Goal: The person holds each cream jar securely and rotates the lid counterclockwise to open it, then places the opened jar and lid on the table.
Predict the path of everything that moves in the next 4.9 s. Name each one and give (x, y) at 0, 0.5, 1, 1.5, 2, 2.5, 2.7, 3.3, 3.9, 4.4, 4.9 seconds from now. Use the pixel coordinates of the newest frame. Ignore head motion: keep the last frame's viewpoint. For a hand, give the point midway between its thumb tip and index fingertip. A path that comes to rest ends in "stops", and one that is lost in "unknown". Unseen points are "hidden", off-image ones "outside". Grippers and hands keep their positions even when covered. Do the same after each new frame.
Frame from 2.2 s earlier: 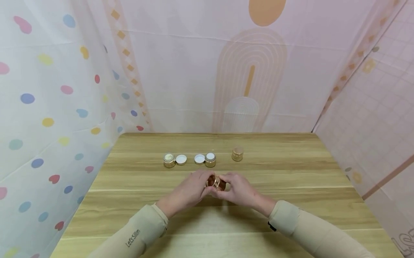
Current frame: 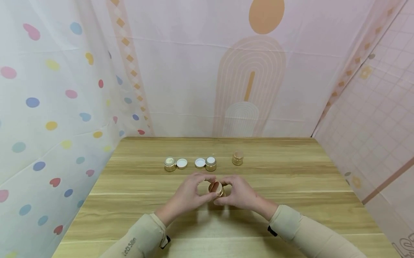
gold cream jar with white top: (220, 191) (220, 192) (221, 194) (221, 194) (221, 194) (220, 195) (221, 194) (221, 194) (222, 197) (224, 194) (238, 177)
gold lid with white lining: (215, 188) (215, 188) (216, 190) (216, 190) (215, 190) (213, 192) (215, 191) (214, 191) (214, 197) (208, 190) (221, 182)
right hand: (204, 195) (204, 195) (206, 198) (206, 196) (205, 199) (204, 200) (206, 198) (205, 198) (207, 199) (213, 197) (227, 179)

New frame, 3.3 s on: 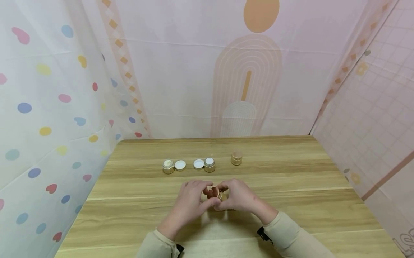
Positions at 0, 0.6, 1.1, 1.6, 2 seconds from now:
gold cream jar with white top: (221, 196) (222, 198) (224, 195) (237, 178) (239, 170)
gold lid with white lining: (213, 193) (214, 198) (207, 191) (220, 183) (228, 178)
left hand: (207, 191) (207, 195) (203, 190) (212, 183) (218, 177)
right hand: (204, 200) (207, 201) (213, 199) (226, 179) (228, 173)

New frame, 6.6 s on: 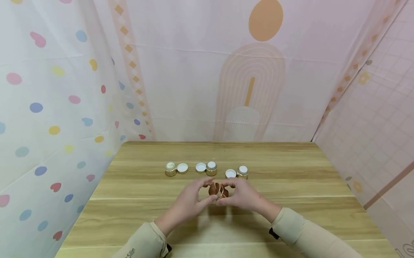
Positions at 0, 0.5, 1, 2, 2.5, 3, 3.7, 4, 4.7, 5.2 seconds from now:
gold cream jar: (223, 192) (222, 194) (223, 196) (222, 197) (222, 198) (222, 199) (222, 198) (222, 198) (221, 202) (221, 203)
shiny gold lid: (215, 189) (215, 191) (215, 193) (214, 194) (214, 196) (214, 196) (214, 196) (214, 196) (213, 200) (212, 201)
left hand: (206, 185) (207, 189) (207, 190) (206, 191) (204, 192) (206, 194) (205, 195) (205, 195) (206, 197) (209, 200)
right hand: (204, 195) (206, 197) (205, 198) (205, 199) (206, 201) (206, 202) (205, 201) (204, 201) (204, 206) (203, 205)

